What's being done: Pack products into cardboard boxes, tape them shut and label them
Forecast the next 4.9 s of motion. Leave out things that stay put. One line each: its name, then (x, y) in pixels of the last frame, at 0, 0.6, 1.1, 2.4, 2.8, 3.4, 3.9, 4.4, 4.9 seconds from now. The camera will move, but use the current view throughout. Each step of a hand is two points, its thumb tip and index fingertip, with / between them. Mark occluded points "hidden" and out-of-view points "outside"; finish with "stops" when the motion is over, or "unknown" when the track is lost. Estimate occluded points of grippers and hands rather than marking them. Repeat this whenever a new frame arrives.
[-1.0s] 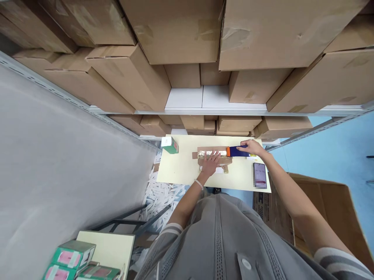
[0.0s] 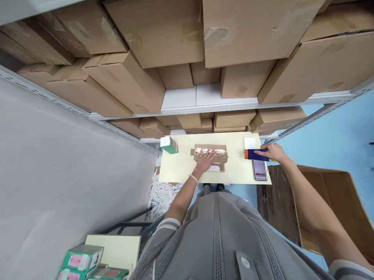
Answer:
small brown cardboard box: (210, 155) (210, 154) (210, 152) (209, 153) (209, 153) (209, 154) (210, 147) (206, 146) (207, 154)
orange and blue tape dispenser: (257, 155) (232, 154) (231, 151) (236, 150) (233, 155) (230, 166) stops
left hand: (214, 162)/(219, 153) (214, 162)/(218, 152) (228, 163)/(230, 150) (227, 162)/(229, 150) (218, 161)/(216, 149) (191, 147)/(195, 149) (180, 139)/(192, 141) (174, 146)/(185, 146) (181, 154)/(190, 152)
right hand: (254, 151)/(265, 155) (229, 153)/(234, 155) (229, 152)/(233, 154) (238, 158)/(240, 159) (233, 162)/(236, 160) (226, 147)/(220, 151) (236, 143)/(223, 142) (238, 142)/(226, 143) (232, 152)/(228, 154)

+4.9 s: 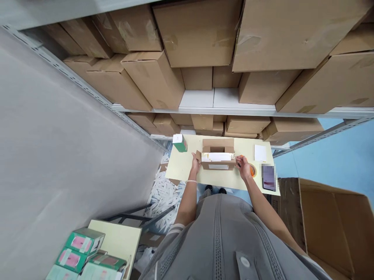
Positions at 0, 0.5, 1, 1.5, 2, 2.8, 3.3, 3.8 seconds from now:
small brown cardboard box: (218, 156) (219, 158) (219, 157) (219, 160) (220, 162) (220, 162) (220, 163) (212, 161)
left hand: (192, 152)/(200, 152) (201, 151)/(203, 153) (213, 155)/(212, 156) (208, 166)/(204, 153) (209, 169)/(201, 155) (211, 167)/(202, 155) (212, 170)/(201, 155) (203, 172)/(189, 157)
right hand: (243, 156)/(238, 159) (238, 156)/(238, 157) (223, 158)/(225, 161) (229, 167)/(231, 159) (239, 169)/(242, 159) (232, 169)/(240, 161) (232, 169)/(239, 160) (225, 167)/(232, 155)

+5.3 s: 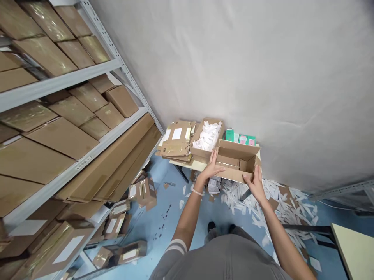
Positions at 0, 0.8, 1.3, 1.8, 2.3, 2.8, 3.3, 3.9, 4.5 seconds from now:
small brown cardboard box: (236, 161) (235, 154) (232, 151) (232, 151) (231, 151) (232, 150) (231, 150) (252, 159) (359, 264)
wad of white packing paper: hidden hidden hidden (206, 126) (231, 131) outside stops
left hand: (226, 171)/(216, 151) (212, 138)/(208, 131) (213, 137)/(212, 129) (207, 129)/(209, 129) (222, 131)/(229, 128) (221, 145)/(220, 132) (221, 155)/(217, 141) (239, 165)/(241, 147) (318, 243)/(353, 229)
right hand: (244, 176)/(256, 165) (243, 163)/(252, 156) (240, 160)/(250, 152) (240, 159)/(250, 151) (241, 158)/(249, 151) (241, 158)/(250, 151) (241, 159)/(250, 151) (256, 175)/(270, 171) outside

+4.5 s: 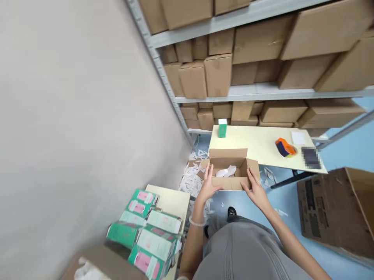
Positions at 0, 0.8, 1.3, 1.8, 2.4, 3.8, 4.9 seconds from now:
small brown cardboard box: (228, 170) (253, 137) (249, 133) (252, 134) stops
wad of white packing paper: (226, 172) (226, 172) (226, 172) (226, 172) (226, 172) (226, 172) (247, 131)
left hand: (225, 187)/(212, 163) (249, 146)/(241, 132) (247, 142)/(240, 130) (248, 141)/(242, 130) (237, 131)/(233, 121) (224, 122)/(223, 115) (222, 121)/(214, 117)
right hand: (242, 181)/(246, 167) (263, 146)/(266, 139) (262, 138)/(264, 133) (260, 140)/(261, 136) (263, 140)/(262, 137) (262, 140)/(261, 137) (250, 124)/(251, 122)

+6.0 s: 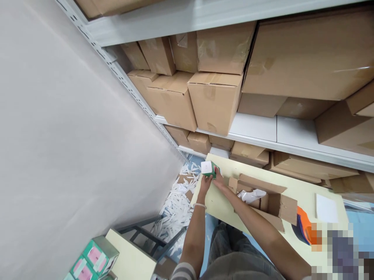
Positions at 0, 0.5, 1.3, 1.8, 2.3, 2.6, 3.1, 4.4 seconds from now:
green and white product box: (209, 169) (217, 173) (257, 193) (257, 195) (260, 200) stops
left hand: (214, 173)/(211, 169) (220, 181)/(216, 170) (261, 202)/(260, 199) (244, 194)/(244, 194) (251, 200)/(249, 196) (265, 213)/(262, 206) (262, 209)/(259, 203) (240, 205)/(241, 190)
right hand: (212, 178)/(213, 165) (224, 187)/(222, 169) (261, 204)/(260, 191) (262, 203)/(258, 189) (264, 205)/(256, 193) (259, 203)/(257, 192) (268, 211)/(265, 201) (286, 220)/(283, 208)

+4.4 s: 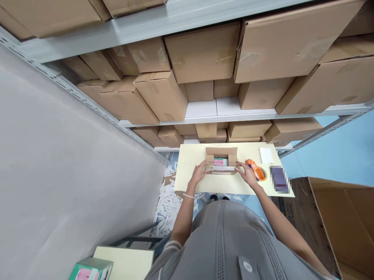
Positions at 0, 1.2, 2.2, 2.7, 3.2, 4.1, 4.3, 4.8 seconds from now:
orange and blue tape dispenser: (256, 170) (256, 170) (255, 170) (253, 161) (230, 160) (226, 160) (224, 160) (230, 159)
left hand: (208, 171)/(207, 160) (206, 169)/(212, 161) (221, 172)/(221, 162) (219, 167)/(223, 162) (215, 155)/(221, 156) (214, 158)/(215, 159) (211, 157)/(211, 158) (199, 156)/(199, 160)
right hand: (237, 168)/(236, 162) (235, 171)/(233, 160) (251, 179)/(253, 174) (258, 167)/(256, 167) (239, 161)/(238, 162) (230, 159)/(233, 161) (227, 158)/(231, 161) (230, 155)/(235, 160)

